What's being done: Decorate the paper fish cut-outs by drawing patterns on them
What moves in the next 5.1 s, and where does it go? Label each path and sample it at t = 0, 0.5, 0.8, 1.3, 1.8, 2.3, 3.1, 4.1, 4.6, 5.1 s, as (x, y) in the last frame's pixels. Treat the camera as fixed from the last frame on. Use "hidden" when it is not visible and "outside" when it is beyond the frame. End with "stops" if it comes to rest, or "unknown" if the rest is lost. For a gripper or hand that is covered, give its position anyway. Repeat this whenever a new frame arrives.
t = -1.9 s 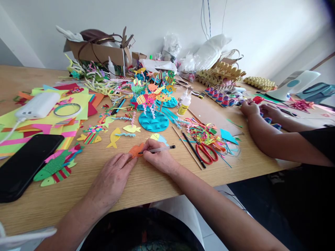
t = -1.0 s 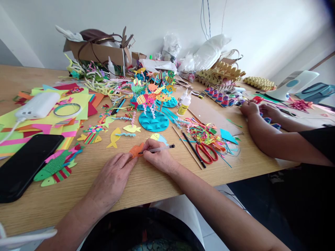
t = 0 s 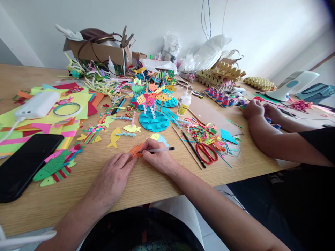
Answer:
clear pen with black cap: (157, 150) (157, 150) (158, 150) (156, 151) (156, 150) (154, 141) (154, 146) stops

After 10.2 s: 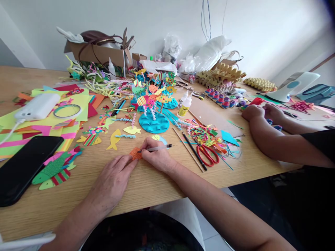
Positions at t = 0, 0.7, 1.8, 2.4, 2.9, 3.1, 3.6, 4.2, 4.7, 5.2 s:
clear pen with black cap: (154, 149) (155, 149) (158, 153) stops

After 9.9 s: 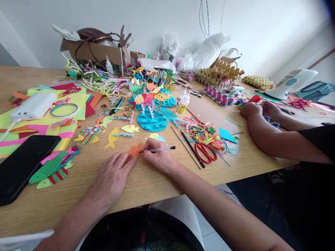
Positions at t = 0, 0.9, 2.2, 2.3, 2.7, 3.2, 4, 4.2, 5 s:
clear pen with black cap: (158, 150) (156, 150) (157, 149) (158, 147) (154, 144) stops

